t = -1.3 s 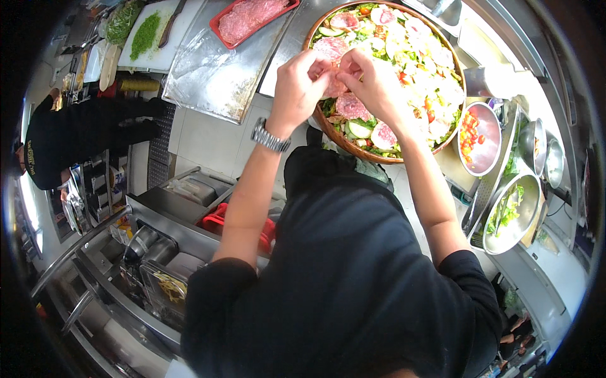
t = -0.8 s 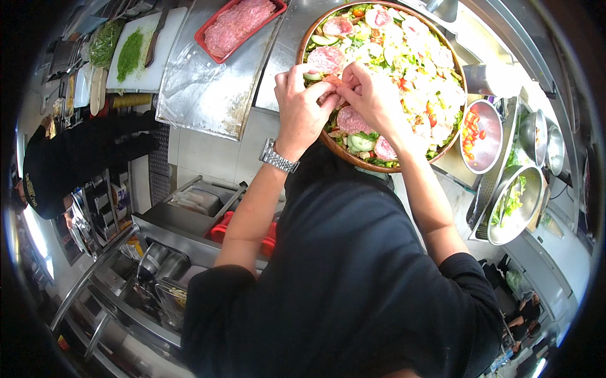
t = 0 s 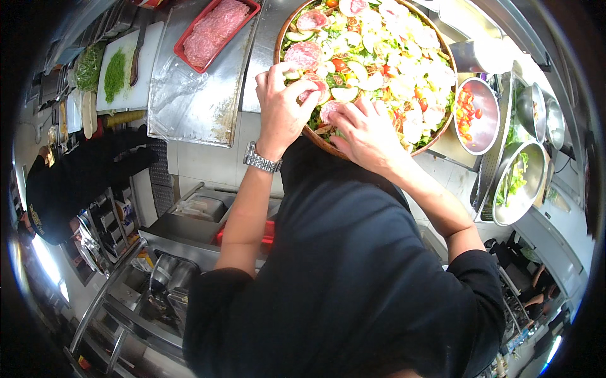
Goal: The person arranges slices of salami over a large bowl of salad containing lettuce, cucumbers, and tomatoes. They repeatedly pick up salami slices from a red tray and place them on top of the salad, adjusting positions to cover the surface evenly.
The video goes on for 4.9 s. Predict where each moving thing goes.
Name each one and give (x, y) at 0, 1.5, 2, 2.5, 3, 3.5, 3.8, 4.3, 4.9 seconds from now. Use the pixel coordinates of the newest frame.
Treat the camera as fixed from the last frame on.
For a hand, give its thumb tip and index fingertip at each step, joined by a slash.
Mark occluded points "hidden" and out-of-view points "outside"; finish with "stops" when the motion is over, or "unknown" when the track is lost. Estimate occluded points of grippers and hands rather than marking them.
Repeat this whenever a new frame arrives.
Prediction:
left hand: (318, 95)/(314, 87) (319, 95)/(312, 89) (329, 109)/(323, 96) (377, 171)/(376, 142) (379, 167)/(376, 139) (379, 168)/(372, 139) (378, 167)/(373, 138) (383, 167)/(372, 140) (386, 164)/(375, 138)
right hand: (338, 137)/(336, 119) (374, 118)/(376, 107) (401, 146)/(400, 136) (406, 145)/(410, 133) (393, 154)/(396, 134) (433, 123)/(440, 113) (440, 70)/(442, 61) (392, 11)/outside (327, 27)/(310, 19)

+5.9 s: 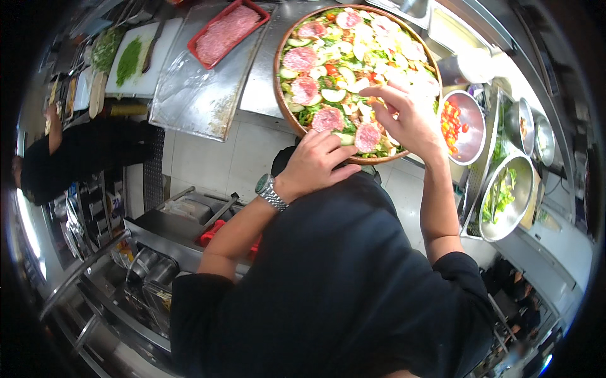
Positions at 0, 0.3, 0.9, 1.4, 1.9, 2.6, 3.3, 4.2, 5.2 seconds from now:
left hand: (358, 170)/(357, 151) (365, 177)/(362, 142) (362, 173)/(356, 143) (363, 168)/(355, 143) (363, 166)/(356, 141) (364, 164)/(355, 142) (365, 160)/(355, 142) (358, 148)/(355, 129) (247, 32)/(240, 22)
right hand: (376, 107)/(364, 96) (391, 143)/(381, 134) (429, 136)/(427, 124) (430, 85)/(430, 75) (399, 34)/(394, 21) (335, 26)/(323, 19) (322, 87)/(309, 84) (399, 79)/(395, 71) (320, 90)/(317, 81)

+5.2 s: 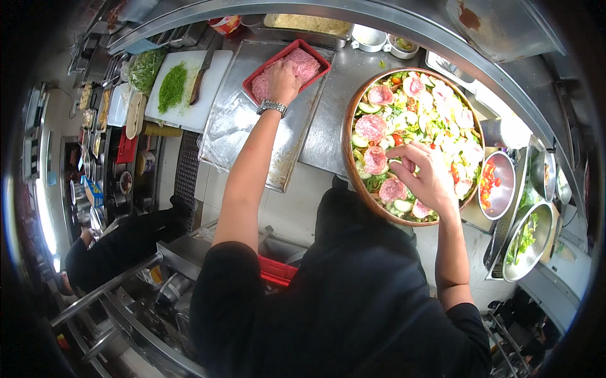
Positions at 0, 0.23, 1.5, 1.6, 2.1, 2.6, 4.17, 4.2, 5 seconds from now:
round salami slice: hidden hidden hidden hidden hidden (272, 84) (416, 178) (417, 179) (440, 172)
round salami slice: hidden hidden hidden hidden hidden (279, 74) (419, 181) (420, 181) (442, 176)
left hand: (303, 77)/(295, 65) (303, 77)/(295, 65) (267, 123)/(262, 119) (268, 127)/(262, 123) (273, 129)/(268, 124) (268, 92)/(268, 86) (413, 159)/(425, 152) (414, 158)/(426, 151) (434, 163)/(437, 148)
right hand: (392, 165)/(389, 155) (369, 129)/(366, 126) (276, 88)/(270, 83) (283, 97)/(272, 88) (282, 104)/(273, 91) (279, 62)/(278, 59) (420, 191)/(421, 181) (421, 191)/(422, 181) (447, 175)/(444, 167)

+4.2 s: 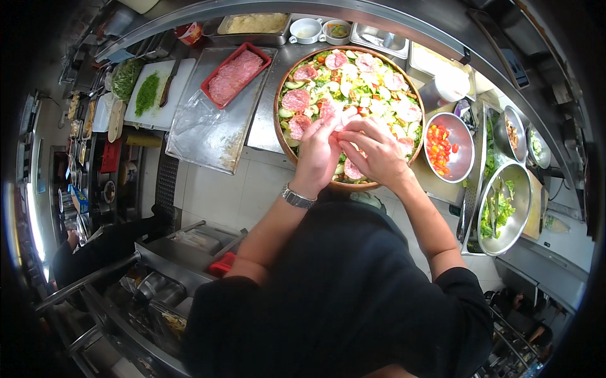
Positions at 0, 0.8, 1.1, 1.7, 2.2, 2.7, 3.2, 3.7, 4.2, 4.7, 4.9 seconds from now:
round salami slice: (336, 134) (358, 122) (361, 126) (358, 168) (361, 164) (295, 67) (370, 115) (404, 98) (407, 105) (407, 95) (406, 95)
round salami slice: (340, 136) (360, 126) (364, 129) (363, 172) (364, 169) (462, 169) (450, 168) (442, 154) (419, 129) (412, 123) (410, 120)
left hand: (330, 115)/(344, 109) (347, 114)/(353, 102) (349, 117)/(355, 107) (355, 163)/(357, 155) (361, 162)/(361, 155) (313, 68)/(307, 57) (383, 124)/(378, 113) (403, 107)/(398, 92) (407, 106)/(406, 100) (404, 99)/(400, 90) (404, 103)/(400, 90)
right hand: (343, 145)/(340, 134) (362, 122)/(358, 115) (364, 123)/(362, 116) (367, 162)/(369, 156) (367, 164)/(369, 156) (469, 169)/(469, 161) (454, 165)/(457, 160) (445, 151)/(446, 148) (421, 127)/(422, 127) (413, 120)/(416, 121) (413, 118)/(416, 117)

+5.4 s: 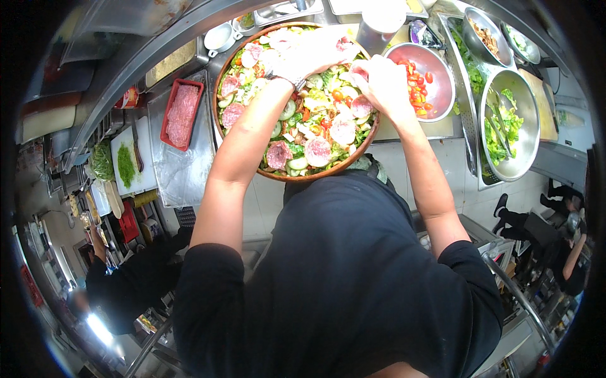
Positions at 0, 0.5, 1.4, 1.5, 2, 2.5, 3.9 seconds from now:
left hand: (353, 56)/(342, 40) (349, 59)/(339, 42) (353, 58)/(343, 41) (343, 49)/(336, 38) (279, 36)/(273, 30) (286, 37)/(280, 30) (283, 35)/(282, 27)
right hand: (353, 85)/(357, 71) (349, 77)/(356, 68) (354, 78)/(359, 70) (358, 75)/(363, 68) (325, 41)/(324, 34) (323, 39)/(325, 35) (298, 37)/(298, 31)

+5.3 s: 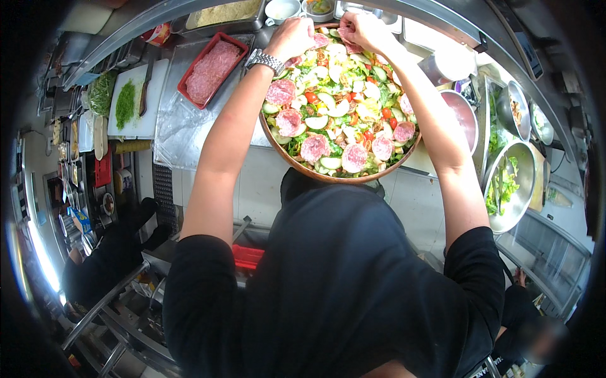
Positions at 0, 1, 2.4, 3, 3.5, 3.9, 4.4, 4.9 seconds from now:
round salami slice: (350, 39) (349, 38) (350, 39) (349, 43) (348, 43) (351, 41) (348, 44) (366, 46)
left hand: (312, 42)/(307, 38) (320, 45)/(320, 39) (341, 53)/(336, 47) (346, 44)/(341, 40) (345, 36)/(346, 32) (337, 31)/(337, 23) (358, 53)/(354, 43) (374, 53)/(368, 45)
right hand: (340, 32)/(346, 28) (353, 48)/(352, 39) (353, 41)/(354, 33) (384, 40)/(387, 38) (402, 55)/(404, 49) (387, 56)/(386, 44) (380, 49)/(384, 49) (382, 51)/(384, 47)

